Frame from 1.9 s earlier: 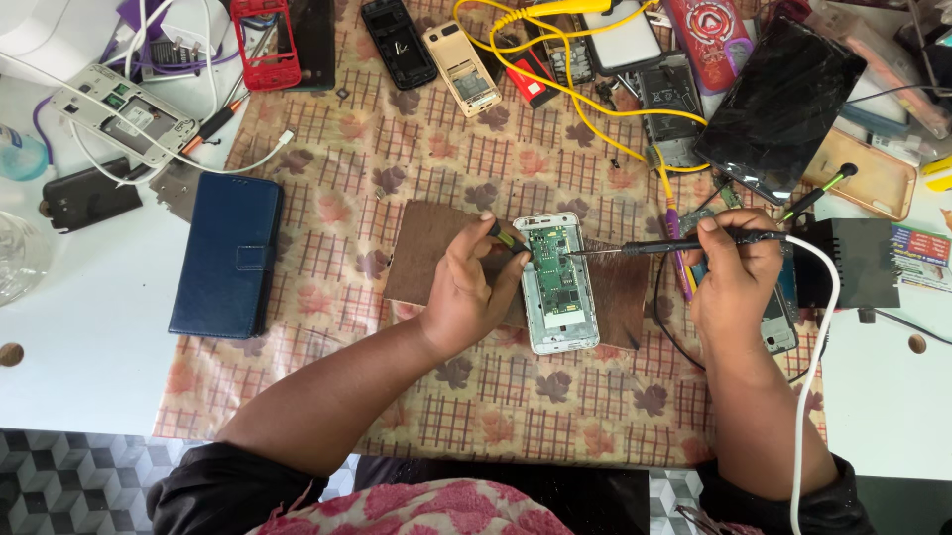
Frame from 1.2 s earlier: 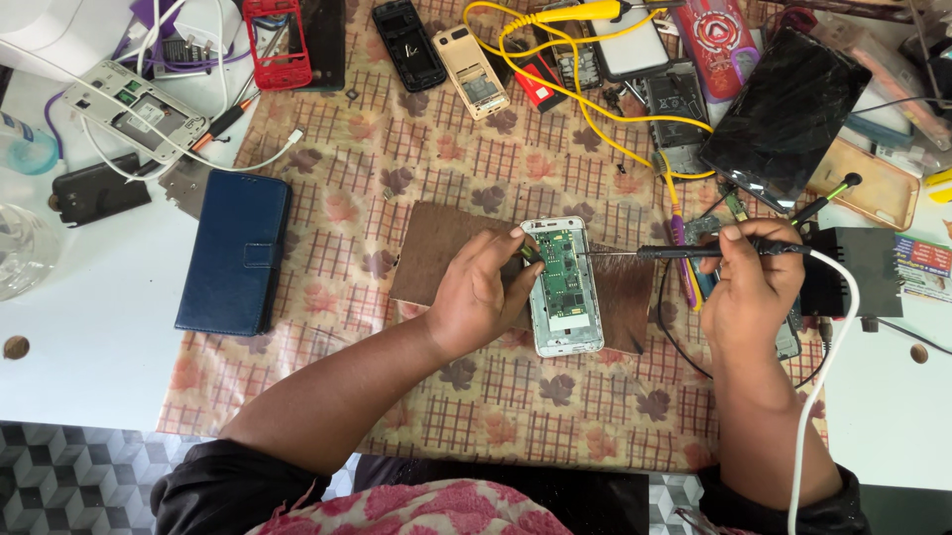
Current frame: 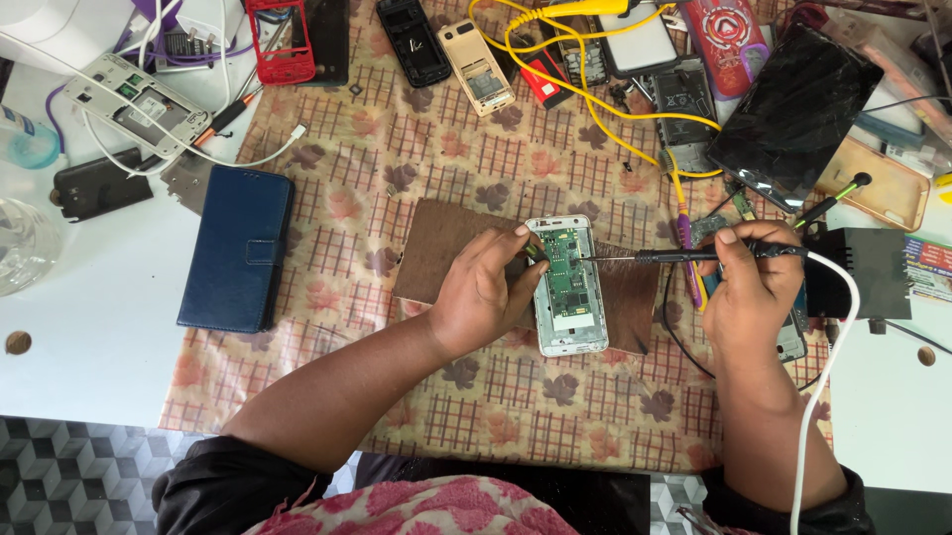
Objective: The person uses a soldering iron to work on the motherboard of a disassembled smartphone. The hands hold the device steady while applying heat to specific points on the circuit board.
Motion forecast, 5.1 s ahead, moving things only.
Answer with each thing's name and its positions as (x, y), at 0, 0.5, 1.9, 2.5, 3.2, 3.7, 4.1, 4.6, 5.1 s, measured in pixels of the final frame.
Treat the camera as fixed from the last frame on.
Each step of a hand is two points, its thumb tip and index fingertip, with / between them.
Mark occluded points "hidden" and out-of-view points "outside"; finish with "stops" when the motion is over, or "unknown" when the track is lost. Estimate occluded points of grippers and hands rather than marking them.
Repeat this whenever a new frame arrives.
black soldering iron with white cord: (693, 254) (693, 260) (672, 296) (682, 285) (693, 247) (692, 249) (690, 249) (692, 257) (680, 289)
right hand: (725, 223)/(737, 224) (722, 232)/(728, 239) (686, 291)/(705, 287) (699, 273)/(720, 269) (736, 215)/(742, 217) (729, 215)/(739, 216) (728, 215)/(736, 217) (724, 228)/(736, 231) (697, 279)/(716, 279)

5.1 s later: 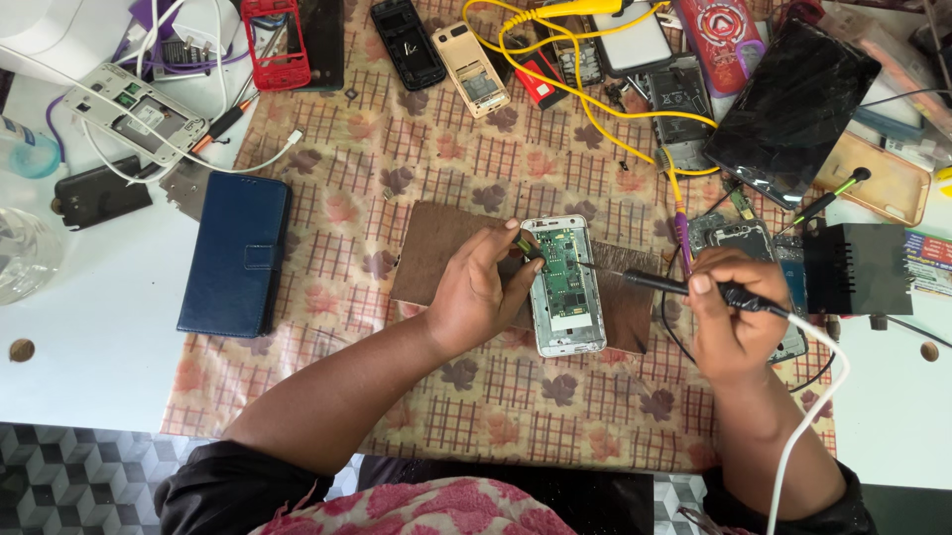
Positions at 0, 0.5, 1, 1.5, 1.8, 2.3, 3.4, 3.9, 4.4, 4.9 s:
black soldering iron with white cord: (680, 287) (662, 306) (669, 300) (686, 278) (694, 257) (693, 258) (690, 253) (689, 253) (697, 255) (696, 257)
right hand: (698, 276)/(717, 276) (673, 304)/(693, 299) (679, 296)/(697, 292) (707, 264)/(726, 260) (724, 225)/(737, 227) (725, 221)/(733, 223) (723, 216)/(732, 219) (722, 218)/(729, 220) (732, 221)/(740, 223) (726, 223)/(738, 226)

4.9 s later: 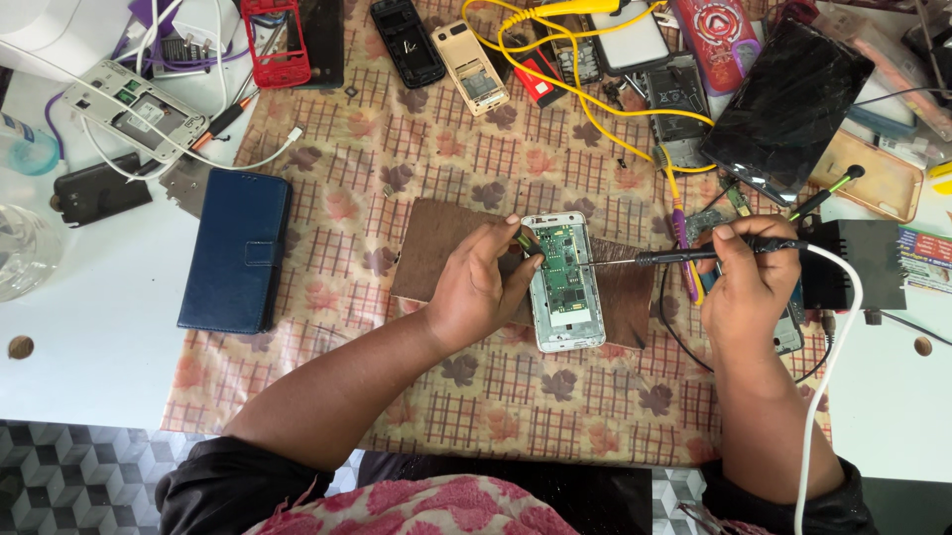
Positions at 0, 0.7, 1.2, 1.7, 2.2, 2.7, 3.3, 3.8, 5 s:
black soldering iron with white cord: (693, 254) (666, 302) (642, 321) (695, 259) (688, 259) (689, 259) (685, 259) stops
right hand: (723, 220)/(735, 223) (679, 295)/(696, 294) (640, 325)/(653, 327) (730, 228)/(741, 230) (720, 229)/(729, 233) (723, 230)/(731, 230) (720, 229)/(731, 226) (716, 224)/(726, 224) (713, 232)/(720, 231)

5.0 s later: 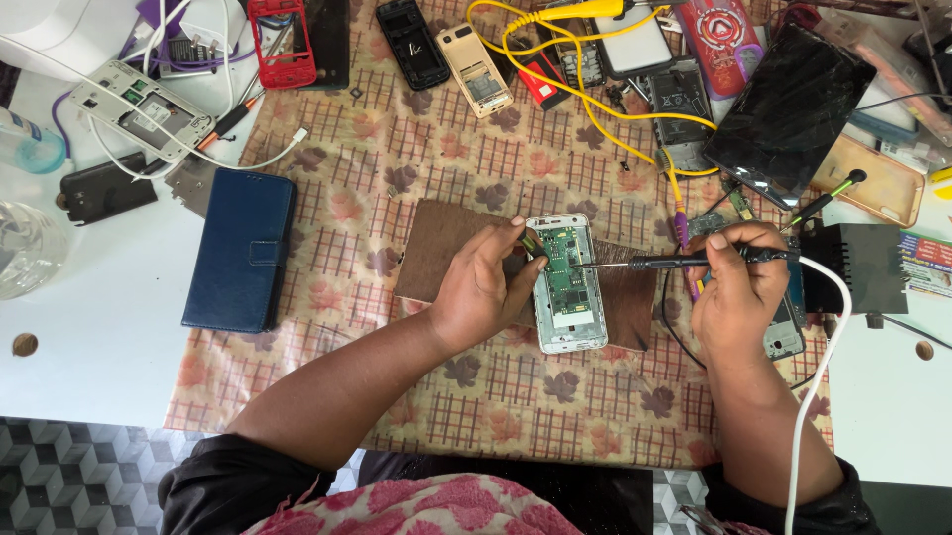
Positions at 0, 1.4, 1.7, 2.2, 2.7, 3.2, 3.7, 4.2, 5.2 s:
right hand: (718, 233)/(726, 232) (714, 233)/(719, 238) (712, 240)/(719, 245) (708, 259)/(717, 264) (735, 225)/(743, 223) (728, 223)/(735, 221) (726, 216)/(732, 215) (725, 216)/(729, 214) (707, 236)/(722, 240)

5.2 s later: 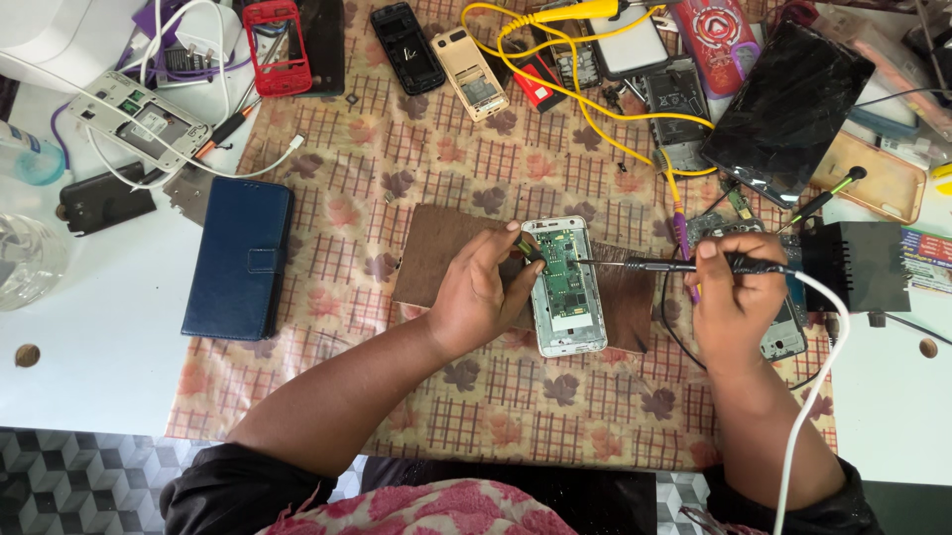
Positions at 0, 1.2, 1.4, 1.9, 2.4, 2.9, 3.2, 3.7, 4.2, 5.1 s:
right hand: (706, 237)/(721, 240) (702, 249)/(717, 249) (701, 255)/(715, 252) (698, 257)/(714, 255) (696, 263)/(715, 259) (683, 246)/(702, 242) (682, 246)/(700, 242) (702, 234)/(716, 235) (702, 246)/(716, 246) (700, 249)/(714, 249)

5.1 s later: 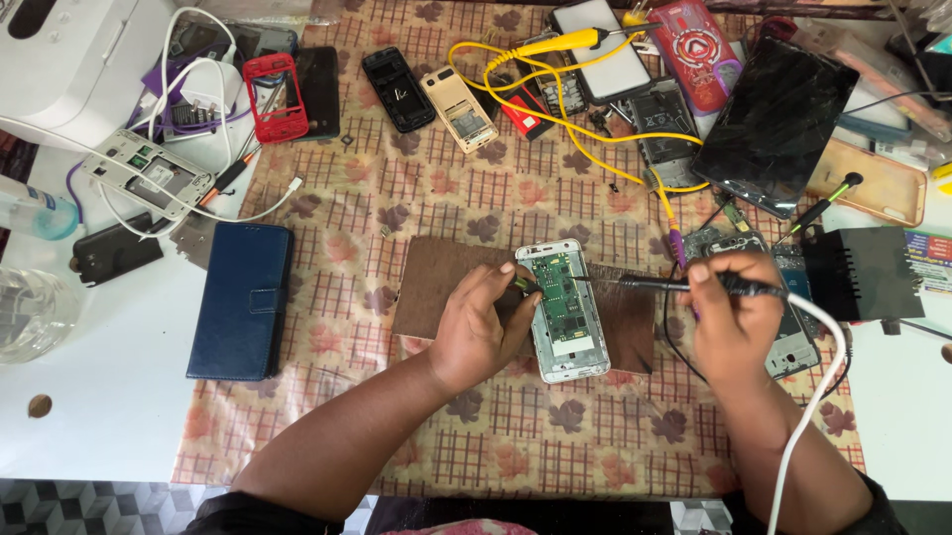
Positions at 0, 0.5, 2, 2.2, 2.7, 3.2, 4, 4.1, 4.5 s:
right hand: (697, 268)/(711, 267) (701, 244)/(714, 245) (695, 244)/(707, 245) (700, 240)/(709, 241) (703, 238)/(714, 239) (702, 242)/(715, 245) (704, 258)/(715, 259) (702, 261)/(713, 262) (700, 271)/(709, 273)

